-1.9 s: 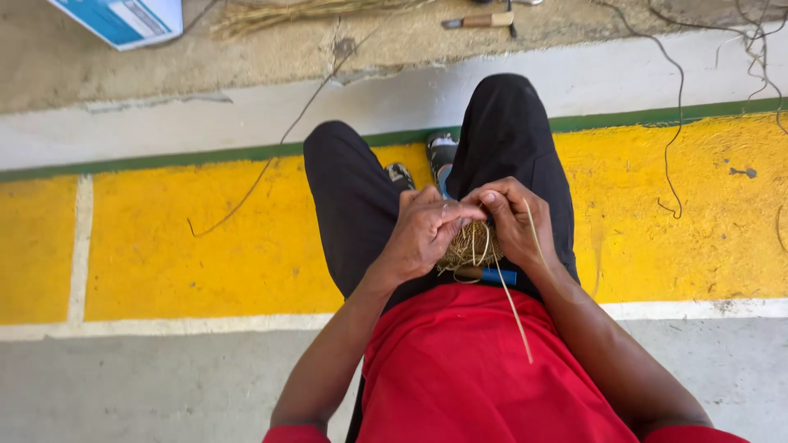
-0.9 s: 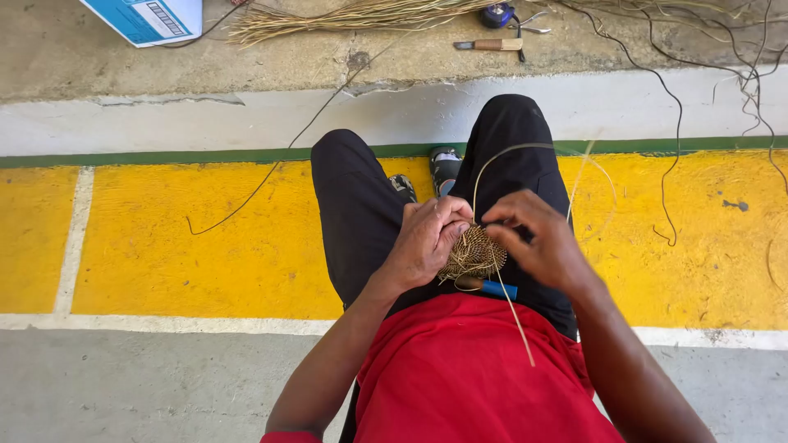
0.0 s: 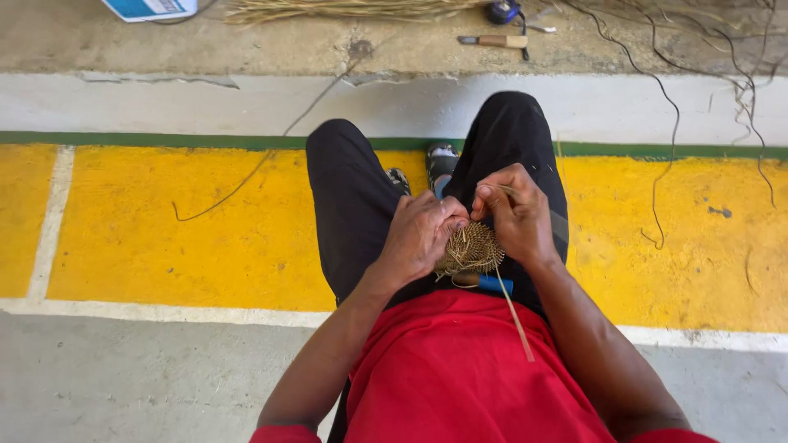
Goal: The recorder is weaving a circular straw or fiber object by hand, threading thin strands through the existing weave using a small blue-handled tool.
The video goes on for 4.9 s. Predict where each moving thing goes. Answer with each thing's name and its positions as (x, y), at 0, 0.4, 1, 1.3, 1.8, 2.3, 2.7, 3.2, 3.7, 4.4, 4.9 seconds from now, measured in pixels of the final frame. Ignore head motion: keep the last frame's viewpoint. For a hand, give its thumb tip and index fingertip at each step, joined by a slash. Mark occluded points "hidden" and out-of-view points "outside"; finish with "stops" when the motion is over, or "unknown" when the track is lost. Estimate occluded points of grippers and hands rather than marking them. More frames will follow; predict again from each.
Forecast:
long thin weaving strand: (529, 206) (524, 179) (426, 166) (506, 215) (489, 103) (502, 85) (516, 108) (525, 344) (507, 422) (488, 201) (497, 163)
left hand: (465, 220)/(465, 221) (462, 216)/(473, 213) (468, 204)/(476, 208) (463, 197)/(472, 204) (465, 215)/(461, 213) (466, 220)/(462, 216) (462, 229)/(461, 227) (467, 233)/(471, 231) (459, 234)/(483, 226) (466, 232)/(479, 226) (471, 232)/(483, 229)
right hand: (485, 184)/(487, 187) (667, 92)/(649, 102) (492, 232)/(481, 234) (649, 238)/(623, 232) (502, 227)/(506, 218) (489, 228)/(498, 219) (487, 243)/(484, 233) (489, 198)/(489, 203) (493, 210)/(484, 201) (484, 208)/(474, 214) (520, 119)/(513, 122)

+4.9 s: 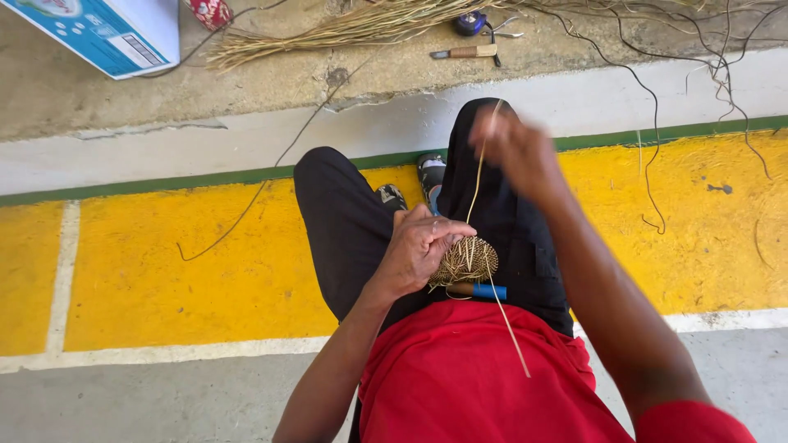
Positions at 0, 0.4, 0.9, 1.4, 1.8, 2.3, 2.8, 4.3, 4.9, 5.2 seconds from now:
long thin weaving strand: (480, 166) (487, 190) (522, 139) (467, 129) (480, 156) (508, 162) (482, 132) (491, 161) (494, 144) (495, 165)
left hand: (461, 237)/(473, 233) (467, 235)/(481, 232) (456, 224)/(460, 217) (459, 222)/(461, 225) (454, 213)/(464, 222) (446, 208)/(457, 221) (451, 226)/(460, 219) (445, 260)/(467, 244) (454, 233)/(454, 231) (458, 234)/(456, 232)
right hand: (496, 122)/(490, 126) (503, 135)/(495, 146) (659, 8)/(628, 12) (485, 228)/(476, 222) (555, 237)/(532, 235) (569, 283)/(553, 278) (476, 233)/(475, 224) (542, 68)/(543, 77) (468, 215)/(471, 215) (477, 206)/(477, 225)

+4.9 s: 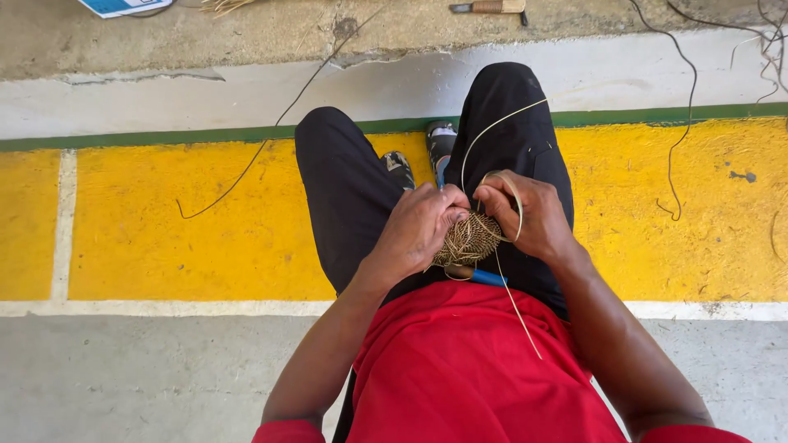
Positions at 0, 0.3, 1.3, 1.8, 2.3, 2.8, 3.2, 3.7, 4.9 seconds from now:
round woven fiber disc: (467, 236) (470, 232) (466, 230) (468, 243) (464, 233) (462, 232) (465, 233) (463, 232) (451, 210)
long thin weaving strand: (517, 112) (515, 137) (496, 199) (505, 174) (518, 140) (491, 97) (494, 106) (505, 117) (548, 138)
left hand: (465, 209)/(464, 207) (468, 211)/(467, 208) (464, 203)/(480, 199) (470, 216)/(485, 212) (467, 199)/(470, 199) (466, 190)/(471, 200) (462, 177)/(468, 198) (461, 193)/(470, 198) (437, 209)/(428, 200)
right hand: (481, 191)/(484, 190) (492, 181)/(490, 201) (483, 132)/(469, 129) unknown

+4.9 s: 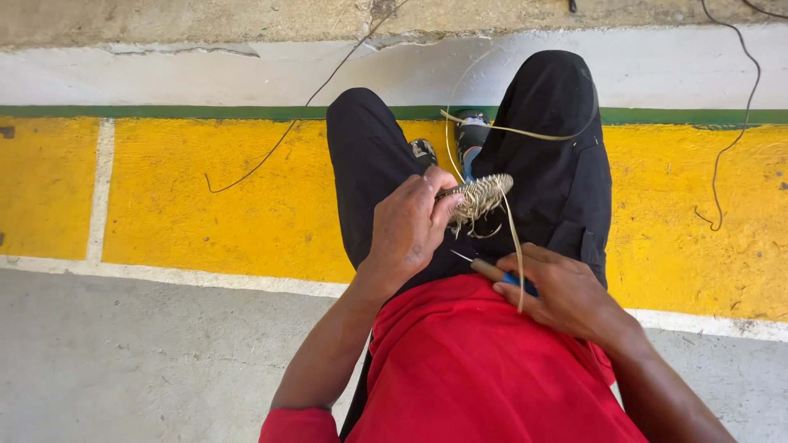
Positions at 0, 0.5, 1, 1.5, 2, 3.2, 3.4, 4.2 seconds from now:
round woven fiber disc: (474, 198) (478, 196) (488, 197) (472, 188) (472, 226) (472, 219) (477, 225) (483, 224)
blue-handled awl: (500, 276) (498, 242) (508, 254) (505, 239) (520, 259) stops
long thin weaving strand: (585, 127) (600, 140) (625, 116) (551, 97) (591, 113) (583, 91) (581, 87) (578, 139)
left hand: (459, 197)/(451, 187) (466, 197)/(459, 193) (479, 205)/(476, 200) (458, 187)/(452, 180) (478, 202)/(473, 188) (478, 181)/(485, 178) (480, 191)/(490, 188) (485, 201)/(500, 190)
right hand: (499, 289)/(504, 263) (491, 258)/(492, 212) (498, 264)/(503, 209) (485, 246)/(478, 199) (562, 249)/(554, 240) unknown

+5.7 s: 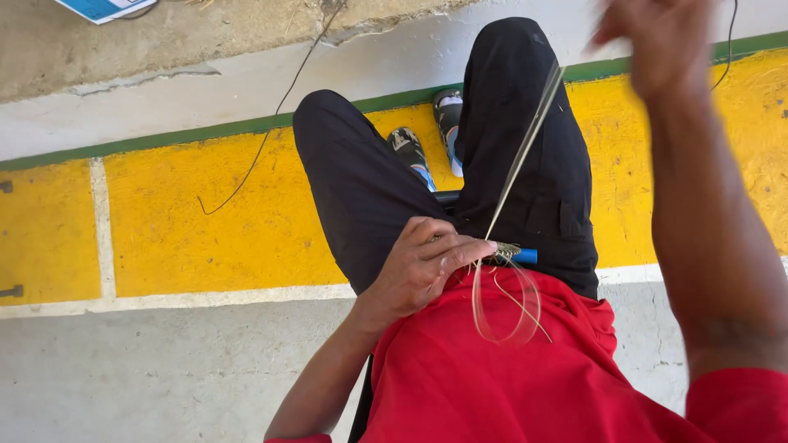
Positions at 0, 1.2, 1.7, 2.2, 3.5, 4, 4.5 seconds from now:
round woven fiber disc: (489, 251) (449, 246) (458, 243) (468, 226) (473, 219) (482, 234) (470, 226)
long thin weaving strand: (529, 135) (552, 197) (549, 174) (507, 153) (518, 205) hidden hidden
left hand: (460, 258)/(489, 244) (451, 254)/(428, 242) (464, 242)/(436, 235) (456, 199)/(465, 195) (464, 196)/(482, 190) (475, 211)/(495, 204) (470, 192)/(480, 187)
right hand: (620, 12)/(604, 26) (489, 264)/(483, 243) (487, 250)/(479, 234) (501, 176)/(498, 156) (451, 90)/(447, 102) unknown

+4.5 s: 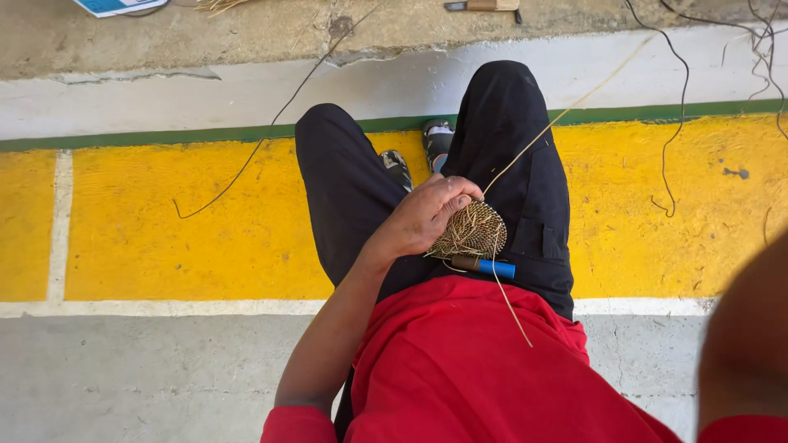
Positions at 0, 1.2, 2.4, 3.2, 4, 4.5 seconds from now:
long thin weaving strand: hidden (540, 133) (492, 160) (500, 156) (513, 125) (667, 122)
left hand: (469, 197)/(477, 194) (458, 197)/(477, 186) (469, 215)/(484, 210) (464, 195)/(475, 192) (469, 201)/(479, 195) (466, 203)/(479, 195)

